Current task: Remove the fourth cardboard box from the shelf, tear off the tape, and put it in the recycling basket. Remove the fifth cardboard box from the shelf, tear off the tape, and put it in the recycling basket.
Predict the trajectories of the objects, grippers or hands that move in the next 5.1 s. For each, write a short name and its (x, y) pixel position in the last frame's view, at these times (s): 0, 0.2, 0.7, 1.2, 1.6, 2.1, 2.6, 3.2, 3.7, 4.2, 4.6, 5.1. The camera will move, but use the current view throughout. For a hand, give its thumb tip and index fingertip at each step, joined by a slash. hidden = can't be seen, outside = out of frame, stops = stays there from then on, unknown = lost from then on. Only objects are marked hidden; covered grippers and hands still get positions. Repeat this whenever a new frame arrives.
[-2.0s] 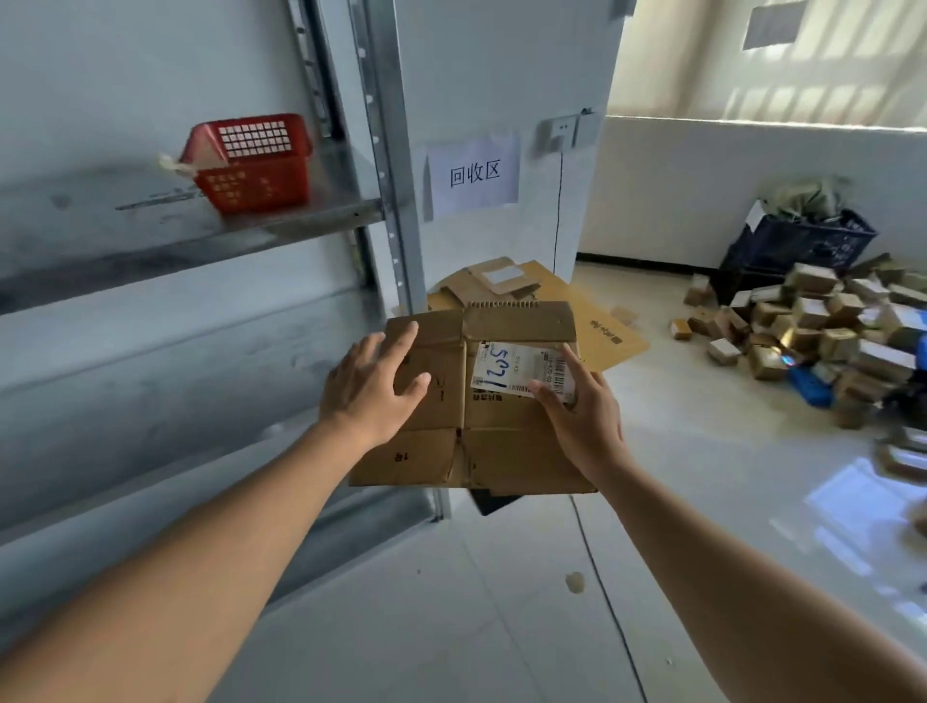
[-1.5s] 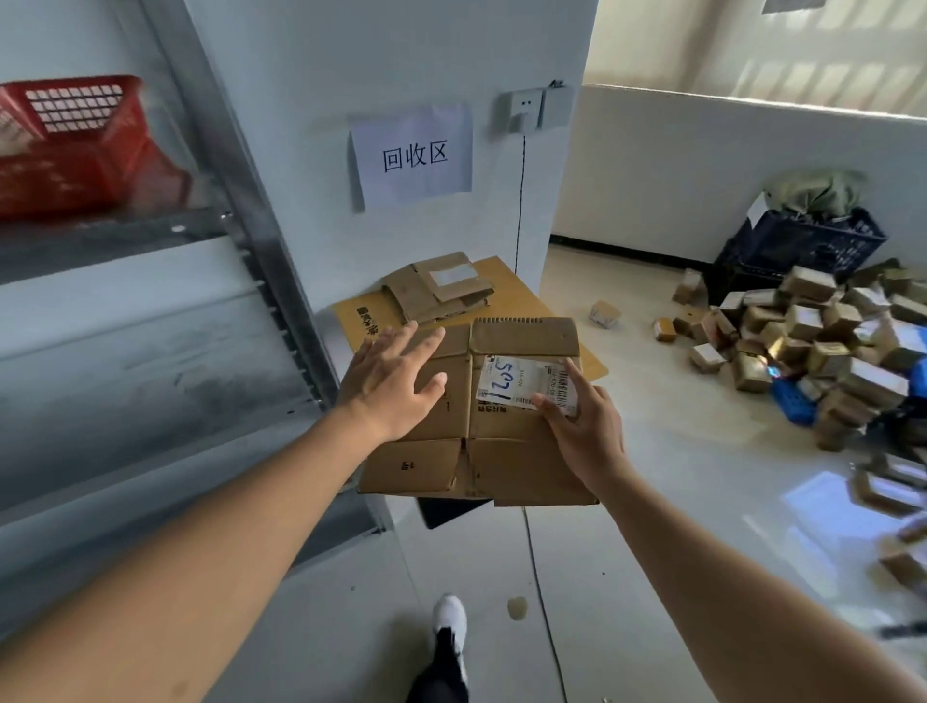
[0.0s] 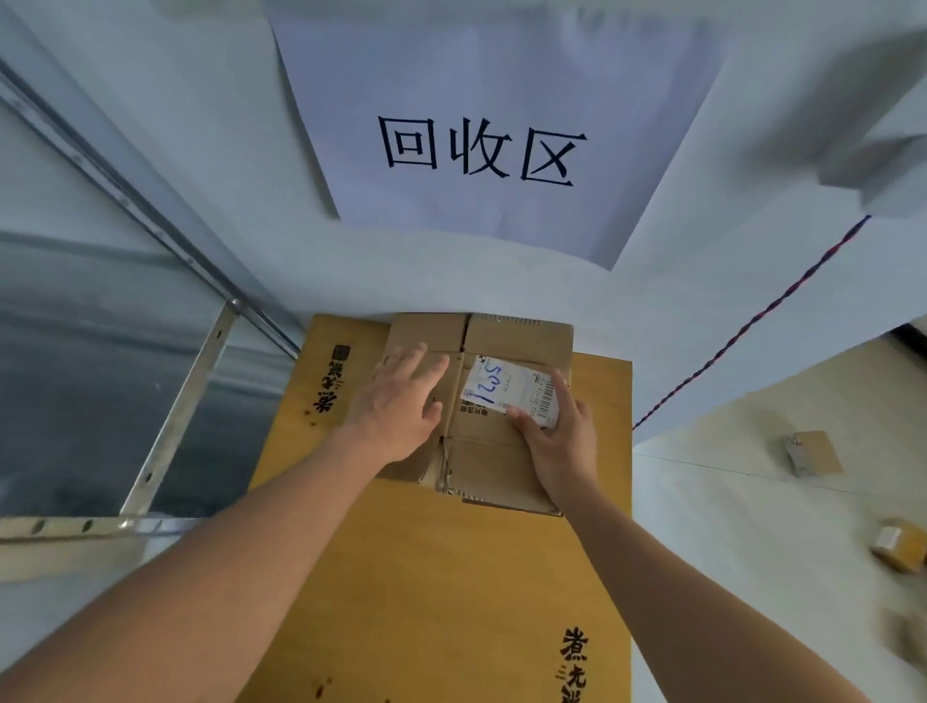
left hand: (443, 402)/(445, 349) (437, 417)/(443, 361) (433, 423)/(445, 364) (433, 422)/(442, 368) (423, 415)/(432, 360) (322, 532)/(350, 414) unknown
right hand: (512, 403)/(557, 368) (507, 413)/(549, 372) (479, 429)/(489, 377) (480, 427)/(489, 377) (461, 420)/(473, 379) (326, 571)/(384, 464) unknown

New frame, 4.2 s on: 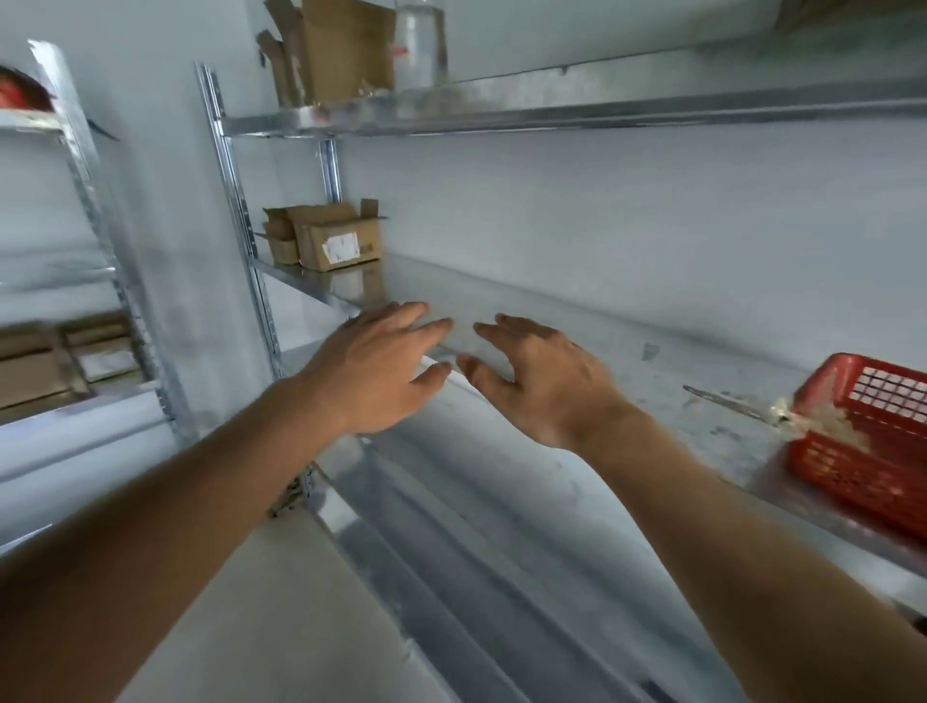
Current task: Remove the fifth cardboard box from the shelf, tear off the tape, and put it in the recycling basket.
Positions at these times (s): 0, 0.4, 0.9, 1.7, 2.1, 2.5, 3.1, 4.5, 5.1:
small cardboard box with open flaps: (336, 238) (336, 238) (336, 238) (336, 238) (342, 237) (355, 237) (418, 248) (520, 317) (559, 330)
left hand: (449, 357)/(450, 313) (330, 285)/(330, 259) (272, 251)/(280, 231) (283, 226)/(287, 222) (281, 228)/(285, 228) (307, 238)/(320, 234) (370, 206)/(381, 229) (499, 297)/(538, 268) (530, 325)/(573, 274)
right hand: (465, 353)/(476, 326) (337, 277)/(347, 266) (279, 242)/(297, 238) (293, 231)/(311, 221) (308, 235)/(314, 228) (325, 226)/(328, 206) (389, 241)/(395, 226) (507, 287)/(511, 272) (556, 302)/(562, 291)

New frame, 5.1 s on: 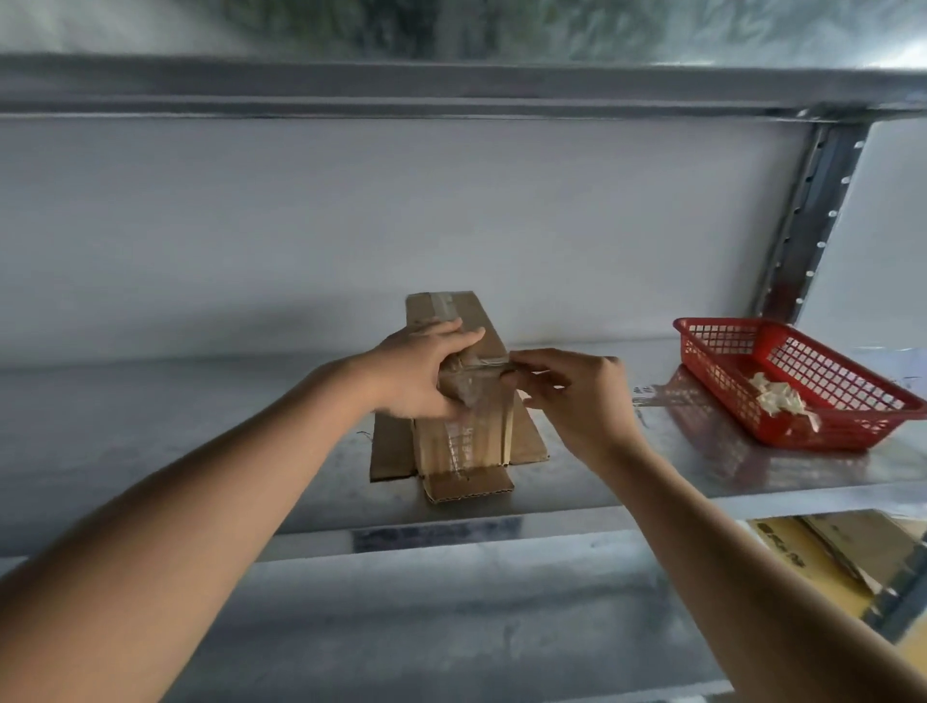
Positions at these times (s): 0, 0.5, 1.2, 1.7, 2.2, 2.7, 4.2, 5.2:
small cardboard box with open flaps: (458, 399) (467, 397) (490, 389) (482, 385) (487, 382) (477, 383) (479, 379) (489, 376)
piece of clear packing tape: (481, 371) (485, 372) (522, 330) (479, 347) (513, 340) (485, 356) (534, 355) (532, 347)
left hand: (475, 420)/(480, 324) (475, 411)/(488, 323) (521, 402)/(513, 334) (488, 338)/(506, 343) (502, 338)/(518, 333) (497, 344)/(506, 331) (519, 345)/(527, 337) (525, 345)/(526, 344)
right hand: (512, 377)/(512, 357) (527, 382)/(526, 389) (561, 328)/(560, 336) (508, 344)/(514, 348) (519, 340)/(513, 357) (516, 374)/(499, 388) (507, 382)/(526, 321) (527, 332)/(526, 309)

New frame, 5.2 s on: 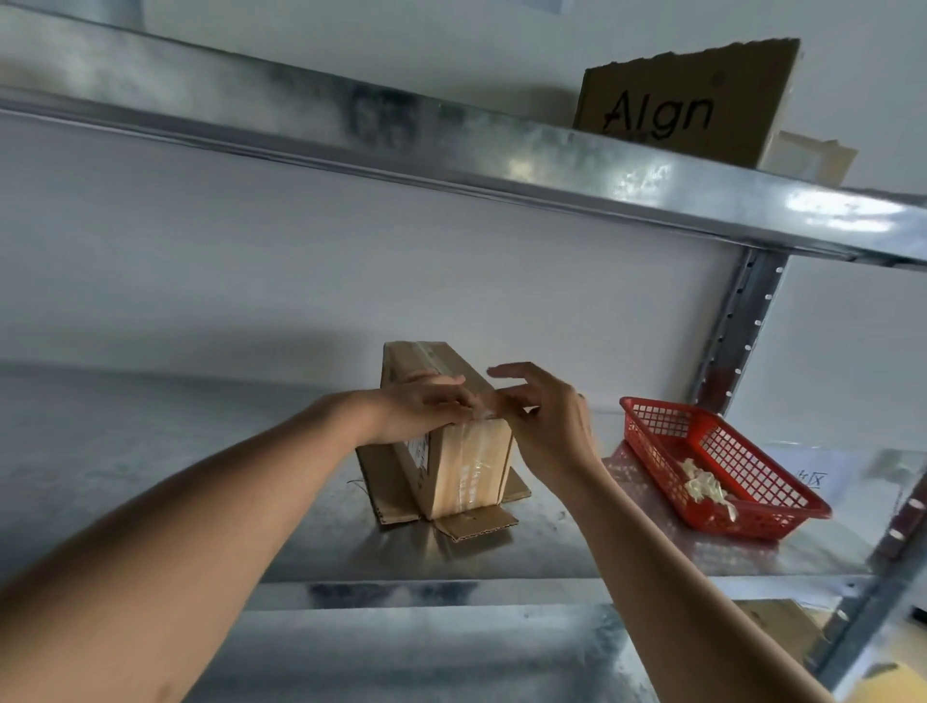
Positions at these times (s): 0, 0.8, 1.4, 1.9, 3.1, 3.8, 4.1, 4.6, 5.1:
small cardboard box with open flaps: (445, 435) (446, 435) (447, 437) (449, 433) (451, 435) (567, 461) (620, 467) (633, 468) (622, 465)
piece of clear packing tape: (490, 406) (479, 414) (485, 425) (478, 437) (478, 460) (678, 420) (721, 464) (722, 466) (690, 470)
left hand: (482, 409)/(483, 407) (471, 404)/(491, 398) (477, 400)/(484, 399) (477, 410)/(488, 403) (491, 425)/(494, 399) (589, 433)/(594, 414) (636, 445)/(641, 422) (647, 449)/(647, 426) (629, 445)/(640, 423)
right hand: (485, 398)/(488, 376) (489, 426)/(485, 430) (461, 444)/(470, 401) (485, 447)/(485, 452) (472, 464)/(483, 463) (679, 417)/(695, 387) (728, 453)/(728, 444) (731, 454)/(718, 431) (701, 466)/(701, 477)

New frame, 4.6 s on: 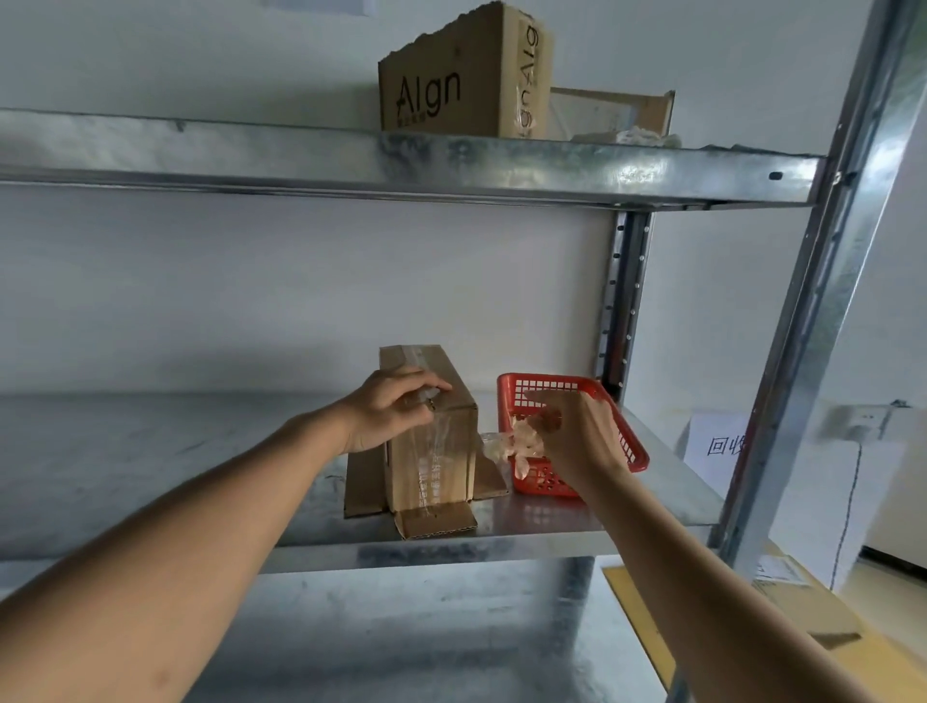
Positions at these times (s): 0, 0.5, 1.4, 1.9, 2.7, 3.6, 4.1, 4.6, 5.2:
small cardboard box with open flaps: (427, 433) (427, 433) (396, 435) (340, 434) (279, 418) (248, 440) stops
left hand: (432, 413)/(452, 393) (429, 413)/(450, 391) (429, 408)/(429, 385) (357, 381)/(368, 379) (252, 368)/(285, 374) (260, 391)/(259, 394) stops
right hand: (539, 414)/(530, 392) (527, 429)/(531, 440) (443, 397)/(444, 390) (364, 405)/(373, 399) (295, 387)/(345, 359) (262, 405)/(271, 409) (279, 410)/(284, 408) (308, 404)/(290, 409) (319, 407)/(280, 412)

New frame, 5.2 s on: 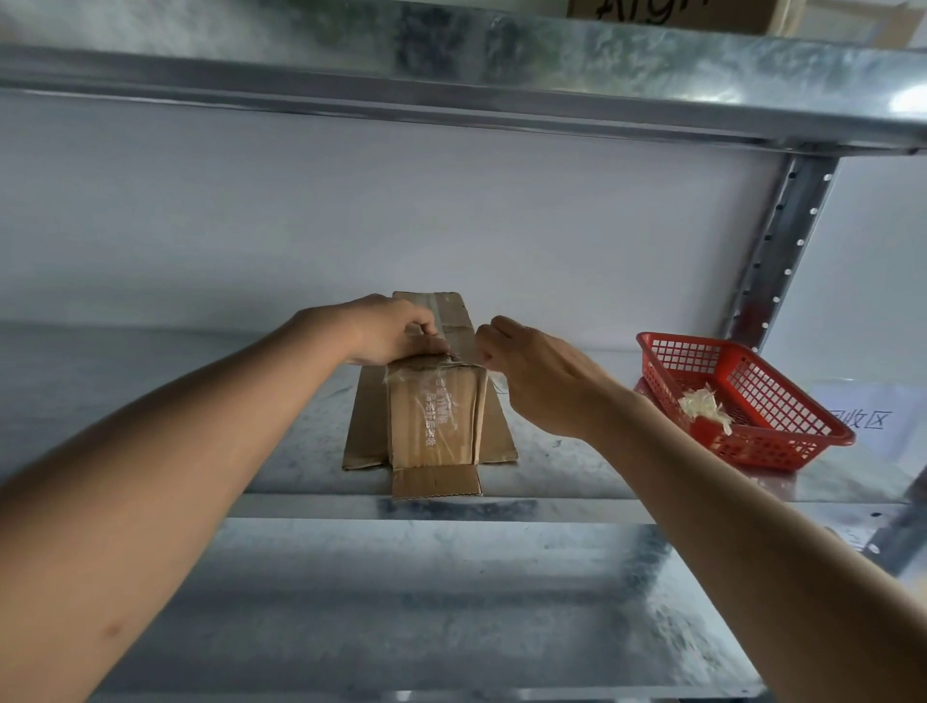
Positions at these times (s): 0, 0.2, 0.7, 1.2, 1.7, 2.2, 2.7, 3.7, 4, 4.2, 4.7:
small cardboard box with open flaps: (433, 391) (434, 391) (436, 391) (433, 392) (438, 381) (447, 376) (442, 379) stops
left hand: (452, 342)/(434, 344) (453, 344)/(434, 349) (458, 344)/(435, 347) (446, 331)/(451, 325) (466, 335)/(489, 338) (485, 331)/(488, 328) (462, 346)/(483, 327) (480, 340)/(498, 332) (480, 342)/(490, 338) (475, 346)/(488, 323) (464, 337)/(494, 324)
right hand: (524, 361)/(491, 363) (506, 366)/(488, 370) (474, 372)/(472, 367) (476, 360)/(472, 368) (503, 347)/(499, 350) (515, 310)/(491, 320) (463, 381)/(460, 370) (502, 311)/(545, 281) (467, 347)/(469, 332) (469, 363)/(464, 356) (475, 345)/(473, 324)

